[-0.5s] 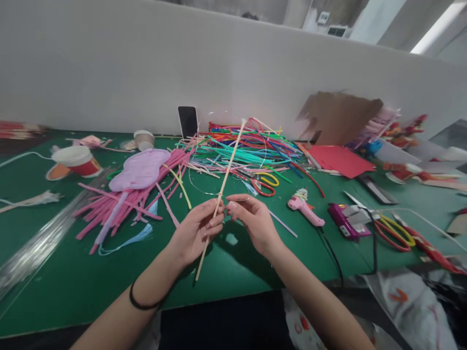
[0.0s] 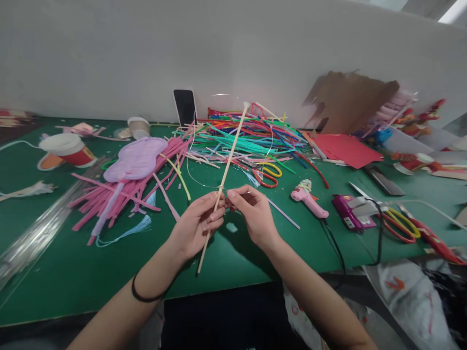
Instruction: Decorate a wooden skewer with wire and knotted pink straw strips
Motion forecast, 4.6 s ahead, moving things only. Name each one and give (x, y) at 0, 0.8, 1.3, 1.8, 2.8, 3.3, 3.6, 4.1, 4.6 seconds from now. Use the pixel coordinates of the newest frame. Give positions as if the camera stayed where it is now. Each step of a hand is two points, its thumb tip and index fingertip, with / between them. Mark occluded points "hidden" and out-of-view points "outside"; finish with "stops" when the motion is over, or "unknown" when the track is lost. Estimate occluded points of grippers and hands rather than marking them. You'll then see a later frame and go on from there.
wooden skewer with wire loop: (222, 189) (221, 187) (218, 192) (217, 191) (225, 195) (225, 194) (225, 193) (225, 194) (195, 220)
left hand: (219, 196)/(224, 198) (221, 196)/(225, 198) (218, 194)/(219, 197) (218, 194)/(218, 197) (203, 184)/(202, 186) (202, 184)/(203, 187) (206, 185)/(207, 183) (230, 204)/(227, 206) (200, 224)/(198, 231)
right hand: (229, 193)/(230, 197) (228, 194)/(228, 197) (227, 193)/(223, 190) (220, 196)/(218, 190) (223, 197)/(220, 193) (223, 196)/(220, 192) (222, 197)/(220, 193) (225, 195)/(221, 191) (278, 175)/(266, 170)

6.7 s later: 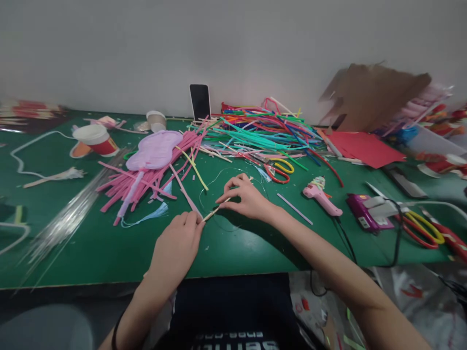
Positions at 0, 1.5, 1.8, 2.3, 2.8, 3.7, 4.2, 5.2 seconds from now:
wooden skewer with wire loop: (208, 216) (210, 219) (211, 215) (213, 212) (215, 210) (217, 215) (217, 216) (224, 181)
left hand: (202, 222)/(201, 229) (209, 224)/(207, 224) (210, 221)/(209, 219) (212, 217)/(211, 217) (212, 214)/(212, 215) (215, 219)/(215, 220) (216, 220)/(217, 221) (214, 196)/(212, 196)
right hand: (219, 208)/(216, 204) (223, 215)/(222, 214) (224, 212)/(224, 212) (226, 210)/(227, 210) (229, 208)/(226, 210) (231, 213)/(231, 215) (231, 216)/(231, 217) (252, 180)/(243, 178)

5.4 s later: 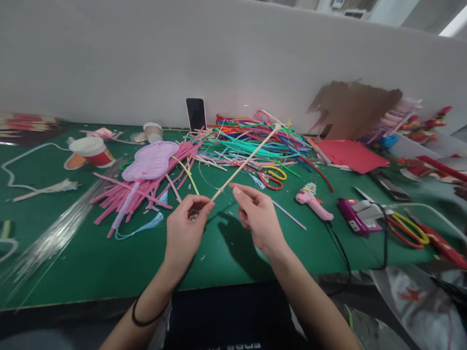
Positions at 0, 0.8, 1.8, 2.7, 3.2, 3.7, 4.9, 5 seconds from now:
wooden skewer with wire loop: (221, 190) (223, 187) (224, 189) (225, 199) (223, 200) (219, 190) (213, 202) (215, 208)
left hand: (212, 205)/(210, 206) (217, 204)/(213, 209) (216, 205)/(214, 208) (220, 209)/(217, 213) (220, 209)/(217, 212) (217, 205)/(212, 207) (207, 216)/(202, 216) (208, 221)/(201, 221)
right hand: (234, 188)/(229, 188) (231, 193)/(225, 191) (232, 185)/(228, 199) (229, 191)/(230, 196) (229, 194)/(229, 196) (234, 192)/(232, 188) (298, 171)/(292, 159) (308, 166)/(290, 159)

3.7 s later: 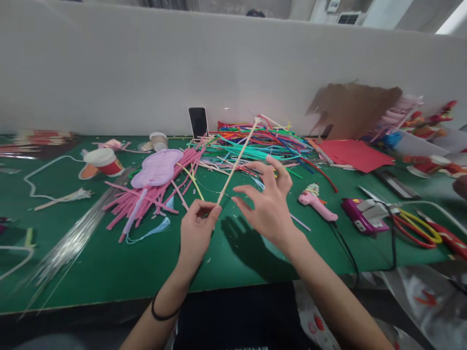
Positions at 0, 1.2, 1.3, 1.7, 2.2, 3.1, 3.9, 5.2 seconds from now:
wooden skewer with wire loop: (222, 193) (217, 205) (218, 211) (226, 214) (226, 212) (219, 205) (215, 205) (214, 207)
left hand: (220, 208)/(216, 210) (211, 219)/(206, 219) (212, 224)/(206, 224) (210, 229)/(205, 228) (210, 227)/(205, 226) (201, 217)/(197, 217) (197, 218)/(193, 215) (197, 218)/(196, 217)
right hand: (236, 195)/(234, 191) (296, 172)/(291, 160) (306, 168)/(289, 161) (292, 172)/(287, 169) (294, 169)/(286, 170) (306, 163)/(282, 168) (305, 165)/(277, 170) (282, 163)/(271, 169)

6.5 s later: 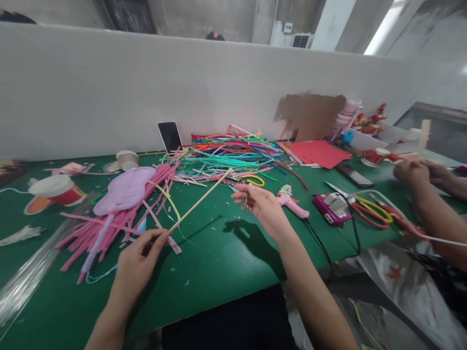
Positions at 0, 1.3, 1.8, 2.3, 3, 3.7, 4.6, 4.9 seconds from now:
right hand: (249, 184)/(236, 188) (249, 186)/(240, 209) (247, 188)/(251, 212) (250, 185)/(238, 202) (245, 186)/(241, 206) (244, 181)/(247, 198) (243, 178)/(245, 196) (246, 185)/(242, 203)

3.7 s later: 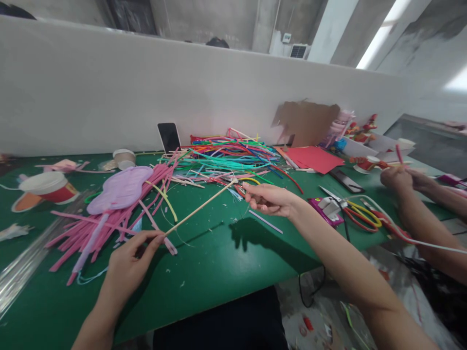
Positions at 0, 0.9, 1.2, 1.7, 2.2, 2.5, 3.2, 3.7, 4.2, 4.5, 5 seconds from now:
left hand: (165, 239)/(164, 237) (165, 239)/(165, 238) (161, 237)/(161, 235) (161, 237)/(161, 235) (159, 236)/(158, 234) (159, 235)/(159, 234) (165, 241)/(164, 240) (165, 230)/(166, 226) (158, 226)/(161, 223) stops
right hand: (242, 183)/(245, 200) (241, 180)/(243, 197) (244, 187)/(240, 204) (244, 188)/(241, 203) (240, 187)/(242, 207) (244, 188)/(230, 204) (248, 187)/(239, 206) (250, 190)/(253, 213) (241, 195)/(256, 211) (239, 190)/(240, 215) (236, 192)/(254, 209)

